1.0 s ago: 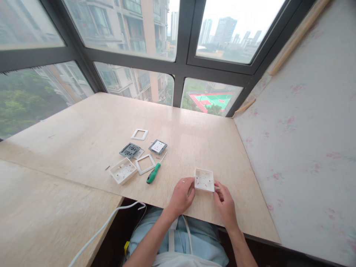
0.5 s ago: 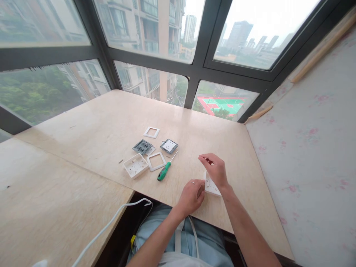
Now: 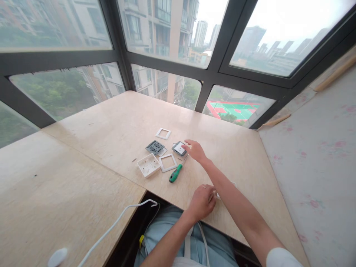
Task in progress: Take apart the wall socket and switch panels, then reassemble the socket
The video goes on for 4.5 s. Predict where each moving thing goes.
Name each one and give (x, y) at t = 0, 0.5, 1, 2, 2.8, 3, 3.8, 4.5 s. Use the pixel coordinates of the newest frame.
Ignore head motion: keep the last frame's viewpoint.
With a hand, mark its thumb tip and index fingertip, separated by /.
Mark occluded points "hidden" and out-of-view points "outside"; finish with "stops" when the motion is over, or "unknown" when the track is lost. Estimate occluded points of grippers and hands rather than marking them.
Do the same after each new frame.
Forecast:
white and gray socket module: (180, 148) (180, 146) (217, 157) (229, 188) (228, 188) (228, 188) (229, 190) (230, 196)
left hand: (213, 198)/(217, 193) (213, 198)/(217, 194) (214, 197)/(218, 190) (214, 194)/(218, 189) (216, 195)/(217, 183) (217, 196)/(219, 179) (222, 196)/(221, 178) (224, 203)/(226, 183)
right hand: (182, 147)/(183, 144) (178, 154)/(183, 139) (224, 159)/(209, 151) (233, 204)/(229, 175) (231, 202)/(229, 176) (233, 203)/(233, 176) (235, 206)/(234, 181) (237, 212)/(237, 187)

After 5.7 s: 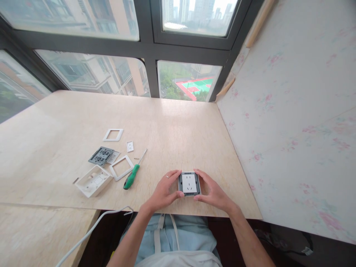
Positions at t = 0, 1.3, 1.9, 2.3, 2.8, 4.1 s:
right hand: (194, 199)/(195, 171) (195, 182)/(194, 171) stops

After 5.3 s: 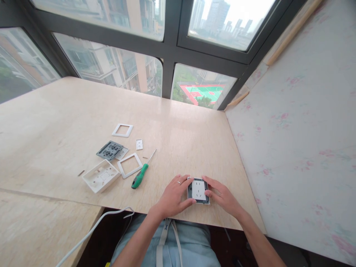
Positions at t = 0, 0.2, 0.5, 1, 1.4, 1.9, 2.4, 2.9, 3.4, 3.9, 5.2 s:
left hand: (195, 202)/(193, 179) (196, 202)/(193, 179) (196, 201)/(192, 176) (196, 201)/(192, 177) (196, 201)/(193, 177) (192, 192)/(192, 177) (193, 193)/(193, 177) (194, 197)/(194, 176) (197, 204)/(191, 174) (197, 203)/(194, 176) (197, 199)/(194, 178)
right hand: (206, 191)/(202, 177) (206, 190)/(203, 176) (206, 190)/(203, 177) (204, 196)/(204, 175) (204, 197)/(201, 179) (203, 197)/(201, 180) (203, 198)/(201, 180) (204, 199)/(202, 180) (204, 198)/(204, 177) (203, 198)/(204, 178) (204, 195)/(203, 178)

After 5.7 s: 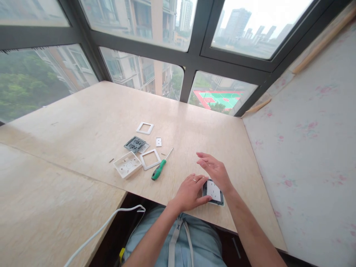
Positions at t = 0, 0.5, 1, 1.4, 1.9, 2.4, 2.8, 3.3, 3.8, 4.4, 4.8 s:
white and gray socket module: (213, 191) (207, 195) (207, 196) (214, 191) stops
small metal screw: (163, 154) (163, 154) (162, 152) (185, 161) (221, 176) (230, 187) (223, 187) (222, 189) stops
left hand: (212, 200)/(209, 179) (212, 199)/(209, 185) (212, 198)/(209, 185) (211, 197)/(209, 178) (210, 196)/(205, 174) (217, 203)/(213, 174) stops
right hand: (200, 161)/(197, 163) (165, 155)/(165, 154) (163, 154)/(165, 151) (192, 150)/(192, 150) (223, 177)/(221, 177) (234, 189)/(229, 188) (228, 190)/(223, 188) (226, 191)/(222, 190) (225, 191)/(221, 192) (227, 191)/(222, 190) (228, 191)/(223, 189)

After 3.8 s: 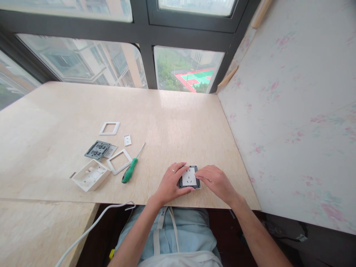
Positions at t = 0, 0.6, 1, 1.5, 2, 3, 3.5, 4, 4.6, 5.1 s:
white and gray socket module: (189, 177) (189, 177) (189, 177) (185, 185) (187, 183) (189, 177) stops
green-handled screwdriver: (133, 165) (133, 165) (133, 165) (133, 165) (132, 169) (198, 141) (221, 169) (215, 168) (210, 171) (209, 167)
right hand: (198, 176)/(195, 177) (200, 176)/(196, 176) (199, 176)/(195, 175) (148, 171)/(139, 163) (133, 164)/(135, 166) (194, 145)/(193, 143) (218, 173)/(214, 170) (212, 172)/(209, 170) (202, 176)/(206, 171) (200, 172)/(203, 164)

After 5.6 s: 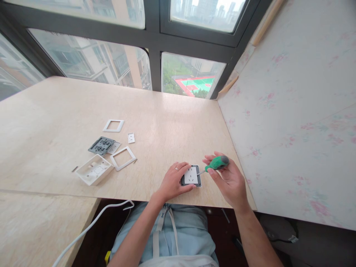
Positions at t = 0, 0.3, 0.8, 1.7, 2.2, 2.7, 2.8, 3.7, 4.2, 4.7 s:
green-handled screwdriver: (214, 165) (217, 170) (221, 169) (220, 170) (218, 167) (216, 168) stops
right hand: (210, 171)/(215, 155) (204, 172)/(216, 160) (224, 172)/(231, 148) (215, 172)/(218, 156) (221, 169)/(220, 152) (221, 173)/(216, 151) (216, 173)/(214, 154) (218, 168)/(214, 147) (217, 166)/(216, 145) (219, 166)/(219, 156)

